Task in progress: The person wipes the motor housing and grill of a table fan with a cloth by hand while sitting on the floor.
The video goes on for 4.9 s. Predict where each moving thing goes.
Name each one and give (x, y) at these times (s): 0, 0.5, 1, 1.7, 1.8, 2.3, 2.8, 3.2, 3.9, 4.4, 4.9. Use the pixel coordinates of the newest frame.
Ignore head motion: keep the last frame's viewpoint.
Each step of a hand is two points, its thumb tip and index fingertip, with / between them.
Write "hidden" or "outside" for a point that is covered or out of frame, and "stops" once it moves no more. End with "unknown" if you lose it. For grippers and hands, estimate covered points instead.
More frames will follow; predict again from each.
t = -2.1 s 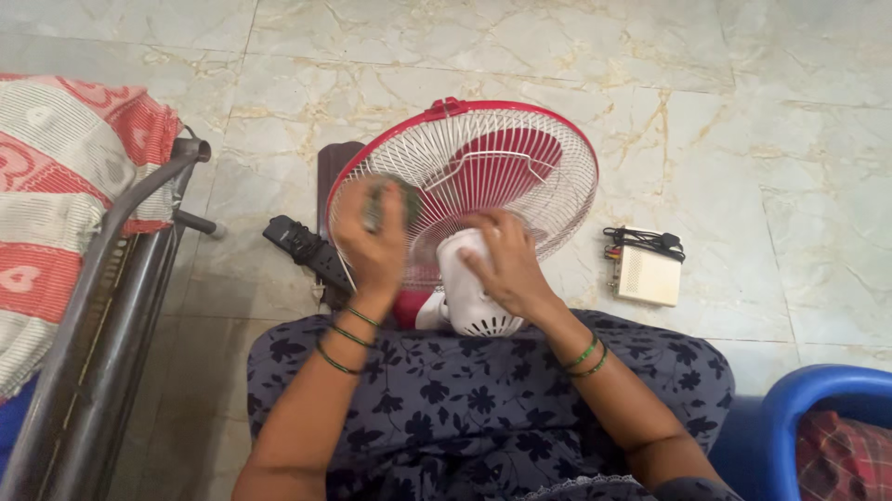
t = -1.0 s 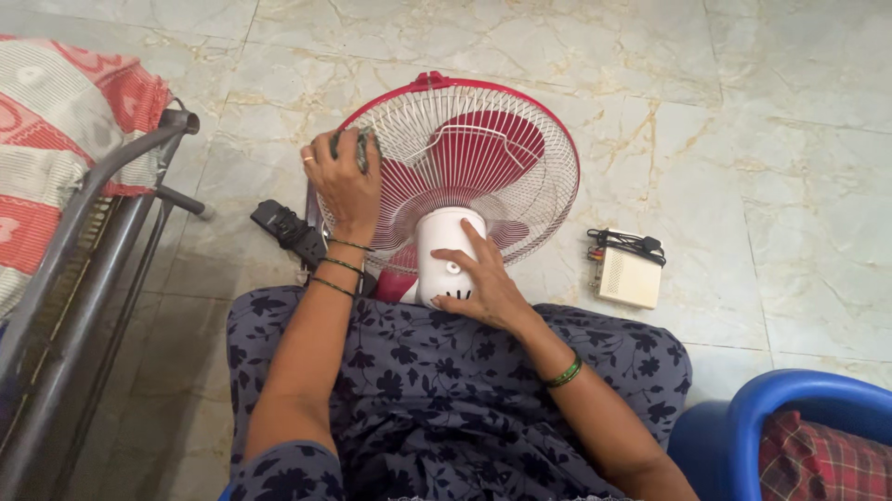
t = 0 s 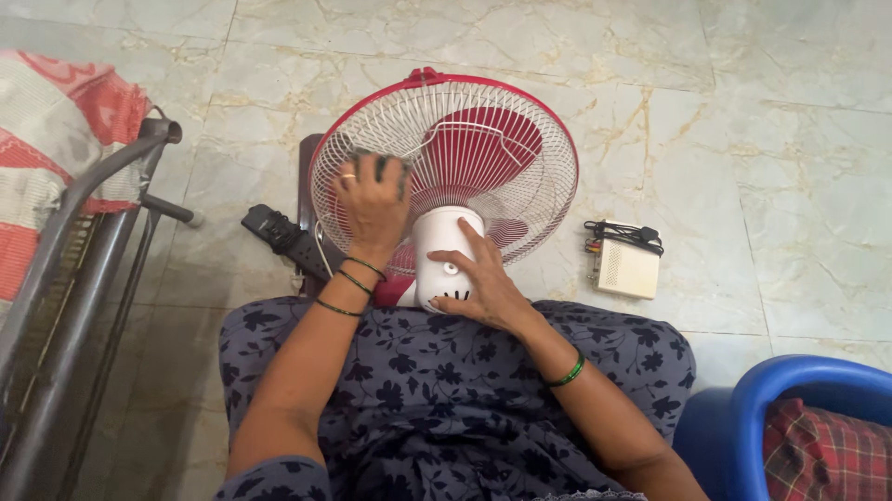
green dotted cloth: (379, 171) (339, 157) (406, 211) (388, 211) (396, 214) (316, 180) (386, 216) (302, 213) (350, 219) (380, 222) (314, 212)
left hand: (406, 172)/(392, 161) (357, 148)/(343, 147) (427, 206)/(415, 199) (394, 196)/(385, 199) (404, 201)/(394, 203) (300, 163)/(297, 169) (398, 206)/(383, 203) (278, 199)/(280, 208) (330, 204)/(326, 213) (367, 207)/(361, 212) (296, 196)/(296, 207)

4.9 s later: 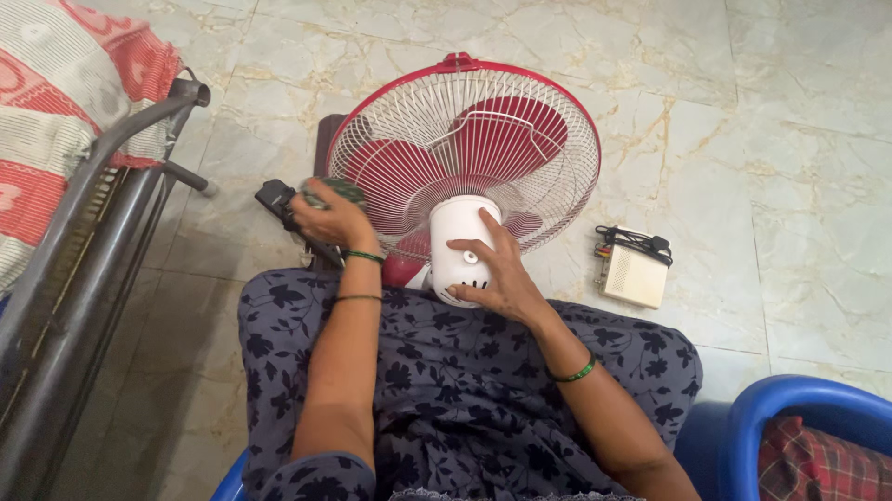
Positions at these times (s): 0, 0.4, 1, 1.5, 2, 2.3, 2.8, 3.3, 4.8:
green dotted cloth: (334, 195) (367, 209) (372, 204) (432, 220) (468, 240) (482, 251) (496, 256) (438, 184) (446, 201)
left hand: (318, 177)/(316, 187) (350, 196)/(341, 207) (342, 190)/(351, 200) (403, 183)/(419, 187) (468, 224)/(481, 207) (488, 243)/(506, 221) (513, 257)/(511, 238) (443, 179)/(424, 168) (454, 220)/(461, 196)
right hand: (449, 294)/(450, 247) (448, 291)/(451, 245) (452, 295)/(451, 248) (463, 263)/(470, 235) (493, 263)/(486, 229) (504, 258)/(498, 229) (497, 254)/(505, 232) (440, 289)/(447, 248) (440, 290)/(446, 251)

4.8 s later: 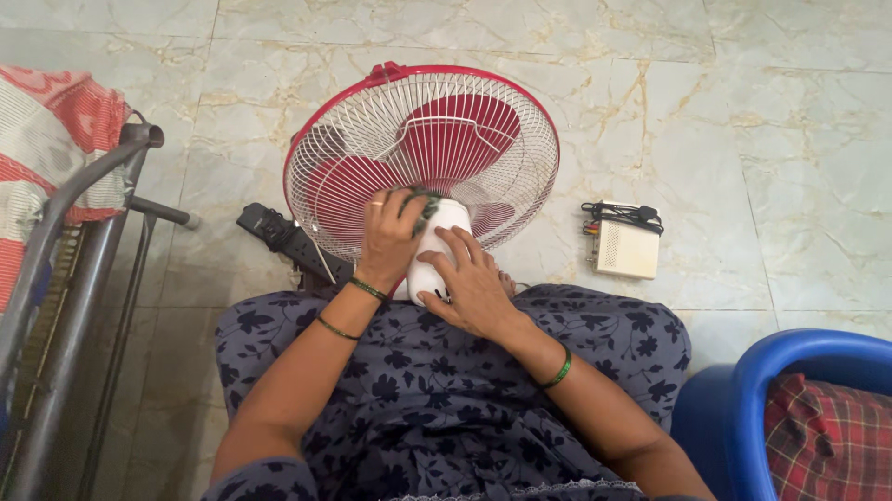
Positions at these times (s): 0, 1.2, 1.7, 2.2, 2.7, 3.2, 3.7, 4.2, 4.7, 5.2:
green dotted cloth: (417, 207) (394, 233) (413, 230) (455, 294) (488, 234) (480, 203) (486, 204) (456, 208) (497, 233) (431, 220)
left hand: (429, 224)/(430, 200) (395, 240)/(388, 214) (400, 198)/(412, 203) (467, 269)/(458, 198) (427, 217)/(397, 193) (478, 246)/(428, 231) (465, 240)/(414, 221) (468, 247)/(415, 225) (441, 227)/(407, 237) (447, 252)/(422, 223)
right hand: (422, 298)/(422, 258) (422, 292)/(423, 254) (466, 256)/(467, 225) (431, 318)/(445, 242) (479, 261)/(504, 206) (489, 217)/(483, 186) (498, 224)/(486, 193) (469, 222)/(459, 191) (486, 241)/(497, 223) (450, 226)/(429, 201)

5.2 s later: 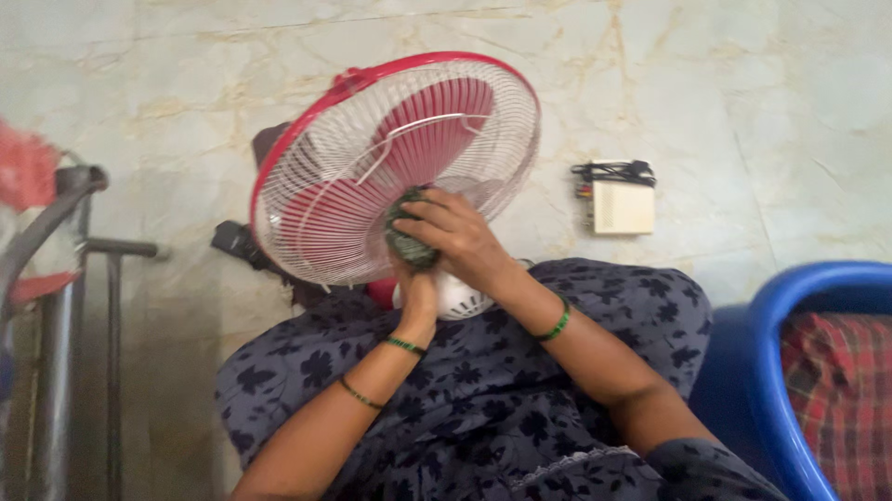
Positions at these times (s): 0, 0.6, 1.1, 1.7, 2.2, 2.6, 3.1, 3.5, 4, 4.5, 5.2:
green dotted cloth: (413, 231) (483, 216) (418, 232) (490, 210) (455, 209) (485, 225) (490, 212) (442, 214) (472, 201) stops
left hand: (436, 254)/(404, 225) (451, 248)/(397, 236) (451, 256)/(423, 233) (464, 251)/(425, 236) (457, 256)/(417, 229) (431, 237)/(400, 243) (437, 236)/(406, 234) (439, 237)/(411, 225) (445, 243)/(419, 231) (457, 246)/(407, 229) (458, 250)/(409, 229)
right hand: (434, 233)/(407, 213) (473, 230)/(487, 213) (435, 239)/(409, 222) (495, 218)/(498, 198) (447, 235)/(447, 205) (473, 244)/(492, 219) (478, 223)/(480, 205) (447, 225)/(445, 197) (475, 210)/(478, 187) (486, 199)/(486, 182) (482, 207)/(481, 184)

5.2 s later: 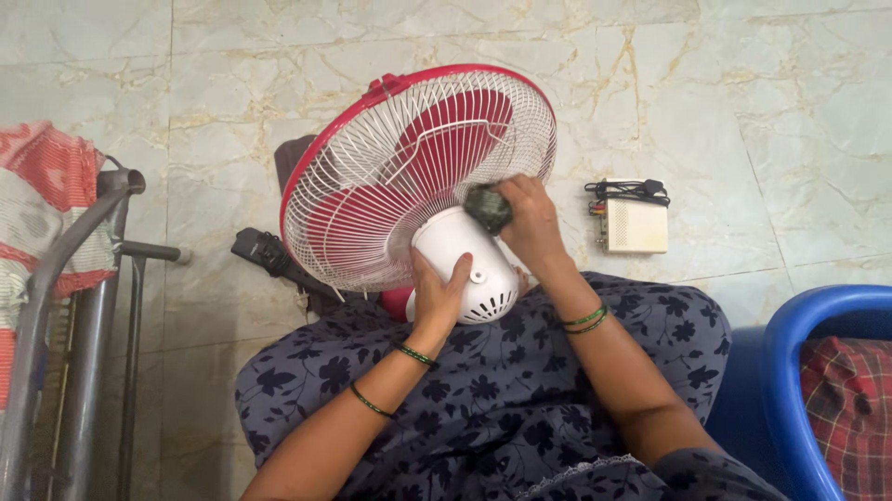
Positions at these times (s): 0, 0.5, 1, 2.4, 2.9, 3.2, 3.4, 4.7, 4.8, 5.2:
red and white table fan: (426, 192) (426, 193) (419, 192) (411, 226) (416, 260) (408, 223) (407, 219) (403, 208) stops
green dotted cloth: (488, 207) (445, 221) (473, 205) (571, 291) (567, 291) (544, 195) (536, 139) (513, 77) (474, 79) (442, 146)
left hand: (468, 257)/(420, 236) (472, 266)/(422, 234) (466, 255)/(411, 237) (432, 268)/(389, 241) (374, 250)/(347, 230) (303, 210)/(274, 192) (292, 187)/(267, 171) (318, 142)/(306, 123) (319, 143)/(306, 124) (327, 144)/(310, 122)
right hand: (493, 215)/(493, 192) (450, 248)/(436, 216) (476, 224)/(477, 193) (592, 293)/(579, 273) (584, 296)/(572, 263) (551, 203)/(549, 163) (541, 144)/(542, 102) (489, 107)/(501, 48) (456, 107)/(464, 40) (453, 155)/(428, 113)

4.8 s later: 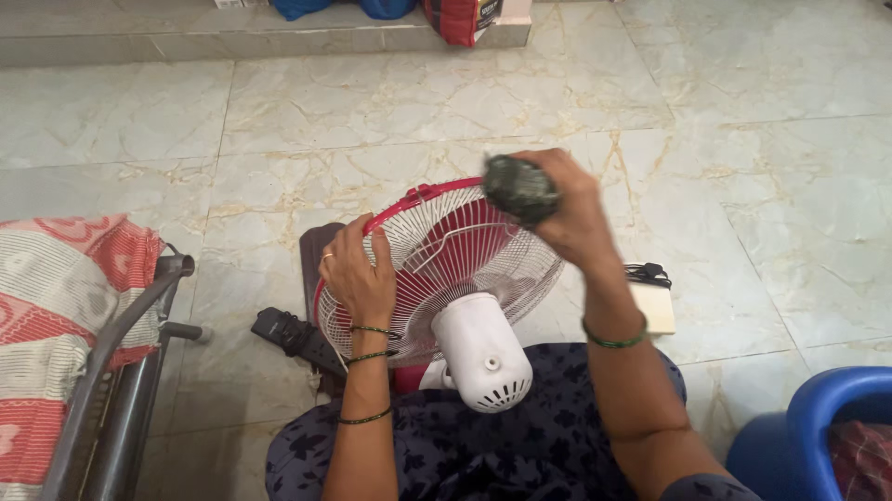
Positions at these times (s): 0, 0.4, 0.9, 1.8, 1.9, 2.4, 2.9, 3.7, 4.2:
green dotted cloth: (520, 188) (488, 237) (463, 244) (512, 188) (508, 190) (485, 199) (508, 194) (513, 191) (494, 186)
left hand: (378, 232)/(366, 215) (385, 233)/(371, 214) (402, 237)/(370, 214) (411, 236)/(378, 210) stops
right hand: (504, 209)/(512, 160) (497, 245)/(477, 211) (475, 253)/(458, 208) (501, 206)/(505, 157) (502, 215)/(505, 159) (473, 219)/(476, 170) (507, 220)/(508, 166) (513, 215)/(517, 166) (490, 214)/(500, 160)

